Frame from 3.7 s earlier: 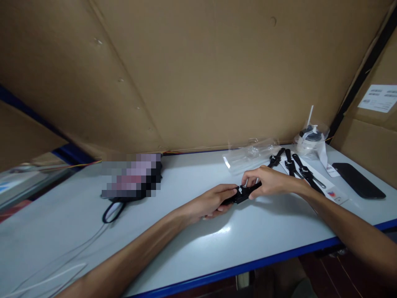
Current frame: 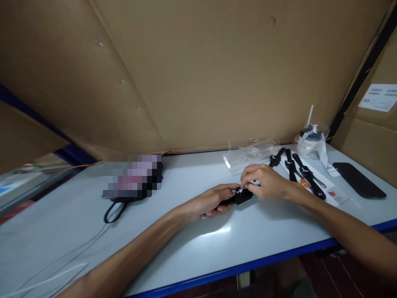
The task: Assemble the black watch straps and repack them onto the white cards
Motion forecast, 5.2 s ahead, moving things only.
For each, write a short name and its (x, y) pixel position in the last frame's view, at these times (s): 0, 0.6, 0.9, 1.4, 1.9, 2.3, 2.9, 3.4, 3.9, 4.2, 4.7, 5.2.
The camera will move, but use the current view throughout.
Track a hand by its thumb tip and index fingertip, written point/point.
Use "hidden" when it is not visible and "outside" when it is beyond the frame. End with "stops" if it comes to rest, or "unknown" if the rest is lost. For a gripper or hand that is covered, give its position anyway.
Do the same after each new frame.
right hand: (250, 185)/(242, 192) (247, 188)/(239, 193) (246, 186)/(236, 190) (246, 191)/(239, 198) (250, 187)/(246, 195) (250, 189)/(242, 197) (243, 194)/(241, 192) (239, 193)/(239, 193) (247, 166)/(250, 173) (245, 171)/(247, 177) (245, 173)/(247, 178) (244, 174)/(246, 180)

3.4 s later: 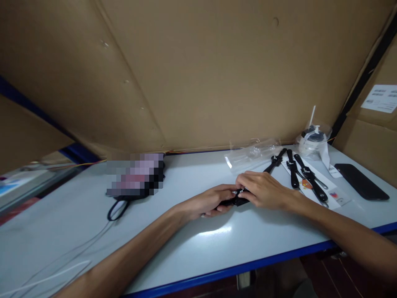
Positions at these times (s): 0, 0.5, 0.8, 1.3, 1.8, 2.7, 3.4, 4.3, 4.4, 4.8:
left hand: (237, 195)/(241, 199) (236, 195)/(246, 191) (238, 195)/(247, 191) (237, 194)/(248, 191) (236, 196)/(248, 191) (241, 192)/(234, 202) (242, 191)/(237, 203) (243, 188)/(235, 202) (243, 189)/(235, 202) (248, 197)/(248, 203)
right hand: (241, 193)/(240, 192) (249, 166)/(252, 173) (247, 171)/(249, 177) (246, 173)/(249, 178) (246, 174)/(248, 180) (247, 190)/(252, 196) (244, 187)/(260, 198) (242, 186)/(259, 201) (242, 187)/(258, 201) (238, 193)/(257, 202)

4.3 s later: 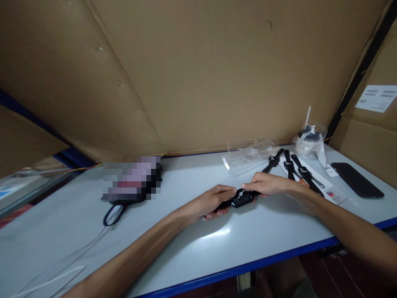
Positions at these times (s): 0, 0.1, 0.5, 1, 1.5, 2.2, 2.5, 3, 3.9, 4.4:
black watch with strap: (243, 198) (242, 198) (244, 199) (244, 200) (244, 200) (245, 200) (244, 199) (242, 191) (246, 203) (265, 190)
left hand: (241, 190)/(233, 204) (241, 190)/(233, 204) (246, 198)/(246, 204) (245, 201)/(243, 207) (244, 200)/(240, 209) (244, 200)/(240, 209) (244, 197)/(237, 209) (229, 184)/(225, 195) (227, 179)/(224, 190) (224, 178)/(224, 186)
right hand: (240, 188)/(256, 201) (240, 188)/(255, 202) (236, 194)/(255, 203) (237, 192)/(256, 202) (238, 194)/(255, 201) (239, 194)/(253, 200) (237, 185)/(255, 199) (248, 179)/(254, 184) (246, 205)/(242, 205) (262, 192)/(257, 192)

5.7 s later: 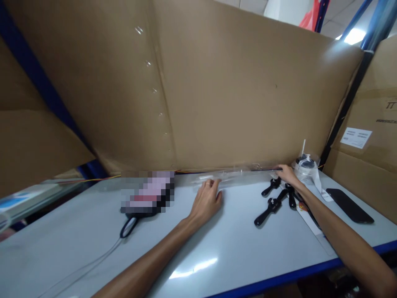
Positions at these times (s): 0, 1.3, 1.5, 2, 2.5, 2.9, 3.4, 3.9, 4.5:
clear plastic blister tray: (253, 172) (253, 167) (253, 167) (254, 169) (253, 169) (252, 170) (236, 168) (244, 163) (250, 167)
clear plastic blister cover: (218, 179) (219, 181) (217, 181) (223, 187) (232, 192) (229, 189) (225, 183) (221, 185) (217, 183)
left hand: (220, 191)/(222, 182) (213, 185)/(213, 173) (215, 185)/(208, 169) (209, 188)/(211, 187) (226, 200)/(230, 182) (222, 193)/(226, 181) (221, 192)/(222, 184) (225, 191)/(225, 181) (222, 185)/(219, 170)
right hand: (278, 172)/(273, 169) (274, 172)/(273, 169) (274, 172)/(274, 170) (275, 173)/(274, 171) (272, 171)/(270, 174) (270, 176)/(268, 178) (261, 178)/(259, 182) (266, 175)/(263, 177) (269, 173)/(269, 174)

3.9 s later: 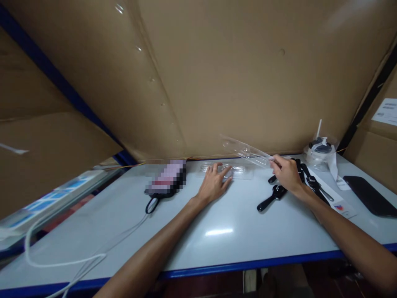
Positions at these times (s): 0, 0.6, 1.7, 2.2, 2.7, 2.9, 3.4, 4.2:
black watch with strap: (278, 192) (278, 192) (278, 192) (278, 192) (278, 192) (278, 192) (278, 192) (259, 194)
clear plastic blister tray: (247, 151) (254, 154) (229, 171) (232, 186) (232, 187) (232, 186) (233, 186) (231, 181)
clear plastic blister cover: (228, 171) (225, 170) (217, 171) stops
black watch with strap: (273, 179) (273, 179) (273, 179) (273, 179) (273, 179) (286, 177) (266, 168) (266, 168)
black watch with strap: (299, 189) (299, 189) (299, 189) (299, 189) (304, 182) (294, 179) (277, 173) (277, 173)
black watch with strap: (313, 184) (313, 184) (313, 184) (313, 184) (316, 189) (305, 187) (284, 182) (284, 182)
left hand: (231, 178)/(231, 168) (228, 172)/(225, 158) (229, 175)/(231, 165) (237, 181)/(239, 170) (239, 181)/(241, 172) (239, 180)/(241, 172) (238, 178)/(241, 172) (222, 167)/(235, 170)
right hand: (271, 163)/(268, 165) (275, 160)/(275, 162) (292, 161)/(290, 163) (303, 157)/(305, 161) (298, 172)/(308, 177) (292, 171)/(298, 175) (291, 163)/(291, 167) (270, 200)/(266, 186)

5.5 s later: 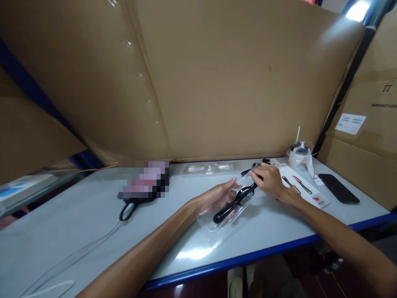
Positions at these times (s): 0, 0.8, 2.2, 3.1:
black watch with strap: (243, 195) (236, 190) (239, 196) (234, 182)
clear plastic blister tray: (230, 204) (230, 196) (246, 192) (244, 179)
white printed card: (301, 186) (301, 186) (305, 190) (302, 200)
left hand: (238, 179)/(245, 191) (236, 187)/(238, 178) (249, 180)/(253, 171) (236, 165)/(256, 170)
right hand: (250, 172)/(255, 181) (300, 187)/(307, 184) (318, 197)/(320, 195) (272, 179)/(265, 171)

